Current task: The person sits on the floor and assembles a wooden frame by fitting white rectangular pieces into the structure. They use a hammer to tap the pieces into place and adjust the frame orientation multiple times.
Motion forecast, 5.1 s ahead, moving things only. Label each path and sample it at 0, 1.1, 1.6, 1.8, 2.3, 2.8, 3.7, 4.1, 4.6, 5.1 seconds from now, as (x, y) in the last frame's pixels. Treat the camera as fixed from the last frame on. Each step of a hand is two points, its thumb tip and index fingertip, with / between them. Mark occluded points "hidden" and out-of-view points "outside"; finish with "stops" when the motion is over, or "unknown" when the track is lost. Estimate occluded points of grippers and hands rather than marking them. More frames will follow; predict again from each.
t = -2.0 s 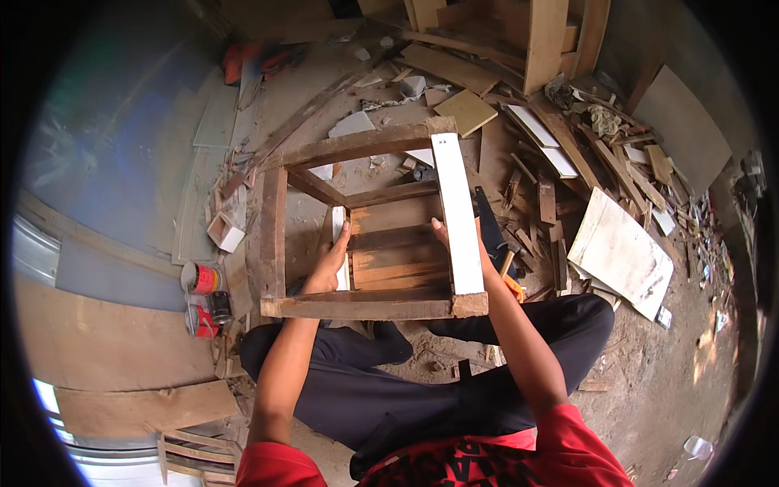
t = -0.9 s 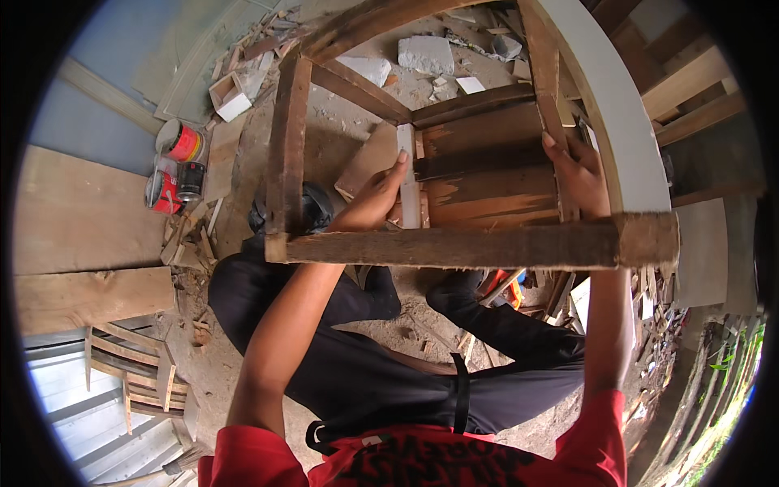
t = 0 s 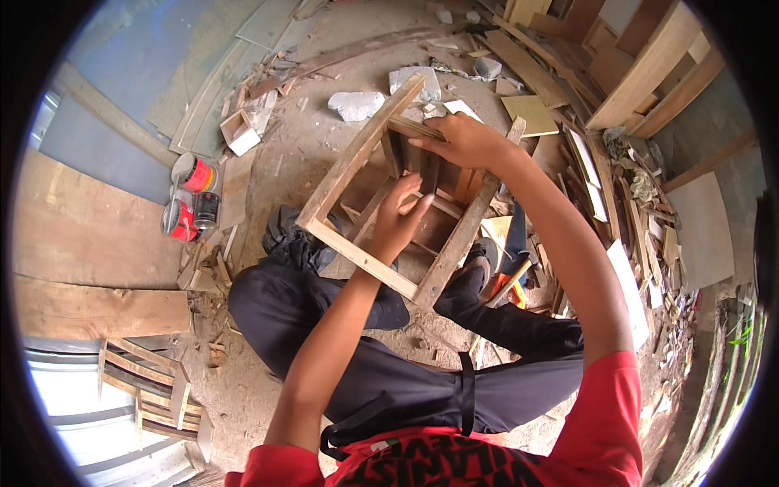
wooden stool frame: (414, 195) (417, 201) (417, 202) (418, 202) (419, 207) (421, 203) (419, 206) (424, 208) (421, 206) (414, 199)
left hand: (430, 198)/(418, 180) (447, 168)/(428, 148) (450, 166)/(431, 155) (451, 167)/(431, 156) (453, 165)/(432, 156) (448, 170)/(432, 160) (311, 237)/(310, 239) (329, 245)/(326, 238) (326, 248)/(323, 246) (259, 218)/(266, 219)
right hand: (423, 143)/(436, 136) (445, 140)/(446, 135) (442, 140)/(443, 135) (442, 140)/(444, 135) (443, 141)/(447, 136) (431, 157)/(442, 129) (438, 144)/(443, 118) (445, 151)/(453, 128) (441, 150)/(451, 127) (439, 149)/(444, 122)

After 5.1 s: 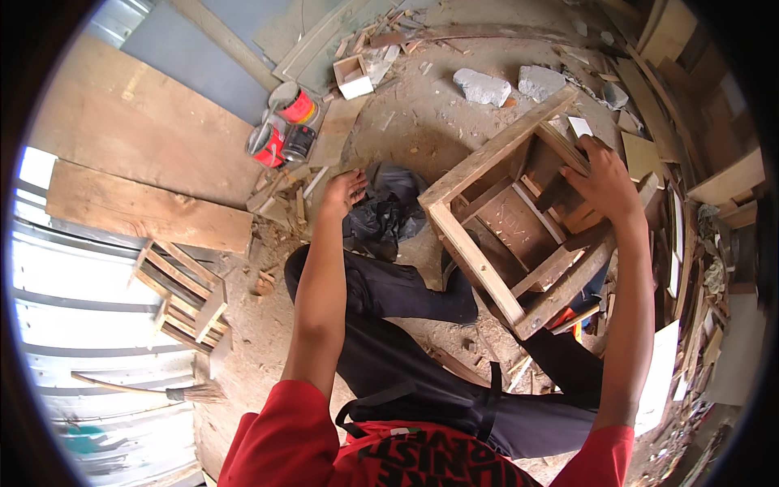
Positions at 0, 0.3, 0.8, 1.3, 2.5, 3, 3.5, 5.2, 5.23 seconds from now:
wooden stool frame: (529, 209) (530, 211) (533, 212) (537, 226) (534, 221) (533, 224) (535, 225) (538, 214) (536, 213)
black plastic bag: (387, 207) (387, 207) (387, 207) (392, 207) (389, 203) (387, 207) (391, 209) (456, 233) (456, 233)
left hand: (355, 168)/(362, 172) (355, 183)/(359, 186) (365, 155)/(367, 160) (418, 216)/(413, 207) (388, 206)/(385, 205) (402, 219)/(402, 216) (410, 216)/(397, 214) (444, 97)/(447, 86) (486, 120)/(486, 111)
right hand: (570, 170)/(581, 143) (568, 169)/(579, 144) (572, 170)/(586, 148) (583, 180)/(595, 158) (577, 172)/(590, 153) (573, 170)/(588, 152) (577, 172)/(591, 152) (562, 175)/(578, 162) (560, 175)/(577, 161)

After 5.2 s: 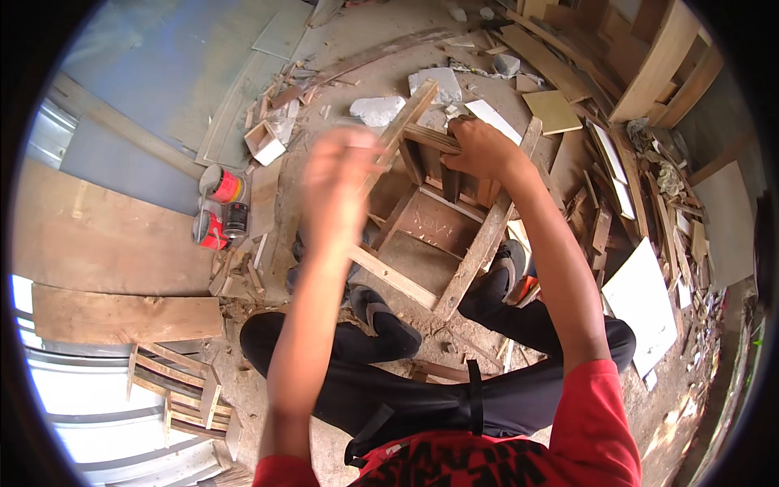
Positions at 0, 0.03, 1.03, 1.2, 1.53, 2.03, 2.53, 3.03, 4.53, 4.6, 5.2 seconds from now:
wooden-handled hammer: (528, 297) (528, 297) (528, 297) (528, 297) (528, 297) (528, 297) (528, 297) (528, 297) (553, 276) (557, 275) (522, 92)
small metal nail: hidden hidden (436, 132) (451, 104) (446, 115) (446, 120) (449, 121) (440, 115) (450, 128) (450, 125) (456, 121)
left hand: (299, 143)/(303, 132) (340, 145)/(343, 137) (441, 138)/(447, 137) (431, 142)/(431, 134) (440, 160)/(424, 129) (442, 145)/(448, 132) (447, 152)/(448, 130) (442, 146)/(435, 119) (445, 129)/(443, 128) (451, 129)/(448, 126) (457, 127)/(451, 120)
right hand: (448, 157)/(460, 138) (446, 158)/(459, 138) (440, 128)/(445, 124) (455, 105)/(457, 106) (455, 115)/(458, 108) (455, 121)/(458, 112) (456, 118)/(458, 111) (455, 122)/(448, 108) (537, 280)/(542, 286) (546, 279)/(549, 286) (547, 134)/(551, 153)

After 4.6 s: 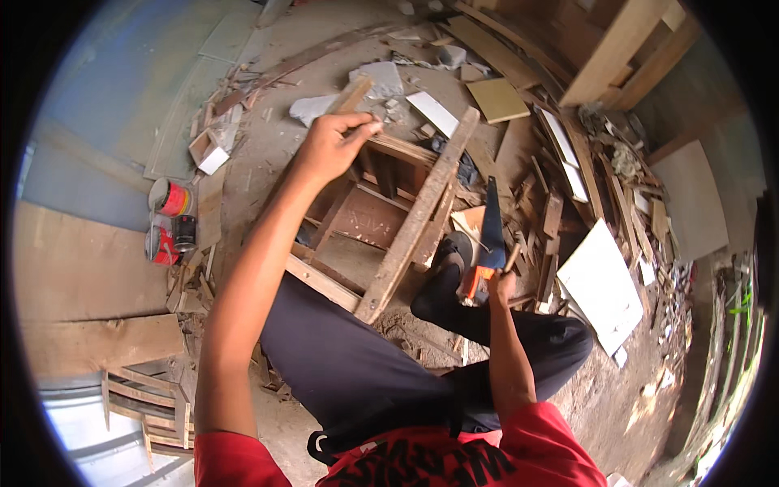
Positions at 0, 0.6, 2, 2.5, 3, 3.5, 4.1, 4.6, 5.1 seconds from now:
wooden-handled hammer: (509, 264) (410, 82) (375, 102) (376, 119) (361, 111) (370, 110) (361, 105) (355, 130) (373, 134)
small metal nail: (377, 123) (368, 117) (364, 123) stops
left hand: (378, 127)/(377, 124) (384, 125)/(379, 117) (384, 126)/(379, 118) (386, 126)/(380, 119) (386, 126)/(382, 120) (388, 125)/(379, 118) (386, 127)/(382, 119) (387, 130)/(382, 119) (380, 152)/(387, 125)
right hand: (499, 268)/(503, 275) (473, 125)/(481, 144) (461, 131)/(480, 136) (455, 144)/(477, 150) (461, 137)/(477, 137) (458, 141)/(479, 143) (453, 128)/(474, 135) (451, 138)/(473, 141) (457, 149)/(477, 156)

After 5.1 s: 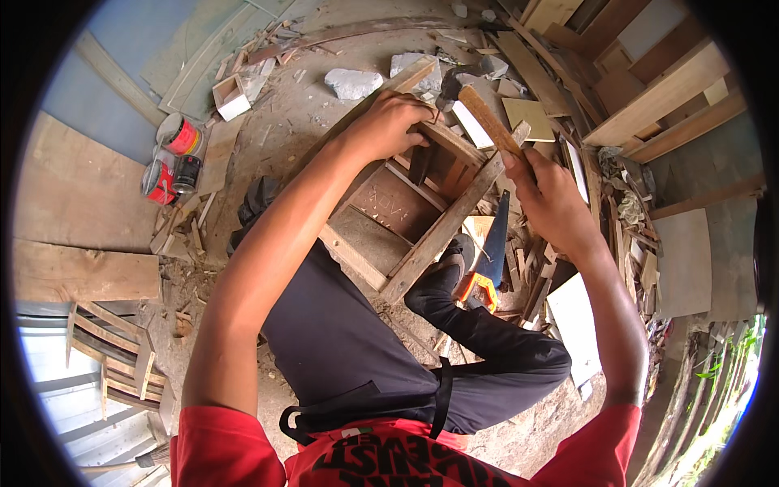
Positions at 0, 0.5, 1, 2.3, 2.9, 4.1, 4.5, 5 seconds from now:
wooden-handled hammer: (491, 125) (494, 111) (494, 112) (502, 95) (507, 87) (491, 115) (509, 94) (509, 93)
left hand: (424, 142)/(438, 119) (426, 141)/(438, 116) (429, 142)/(444, 117) (447, 115)/(438, 116) stops
right hand: (512, 161)/(523, 172) (522, 148)/(531, 158) (517, 153)/(529, 160) (521, 132)/(532, 144) (521, 129)/(532, 140) (511, 152)/(522, 156) (519, 139)/(527, 149) (520, 139)/(530, 144)

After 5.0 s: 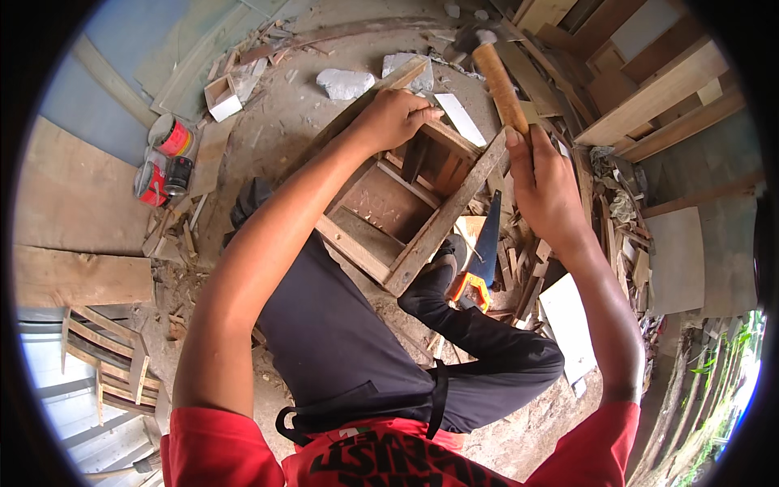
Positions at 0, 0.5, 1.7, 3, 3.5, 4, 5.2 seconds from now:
wooden-handled hammer: (503, 95) (492, 103) (500, 115) (489, 117) (484, 109) (488, 117) (502, 102)
left hand: (440, 114)/(423, 117) (440, 116)/(424, 116) (426, 134)/(439, 115) (419, 140)/(432, 116) stops
right hand: (514, 141)/(523, 146) (507, 147)/(517, 155) (490, 148)/(507, 161) (470, 152)/(488, 155) (493, 146)/(497, 160) (511, 155)/(520, 158) (512, 152)/(521, 153)

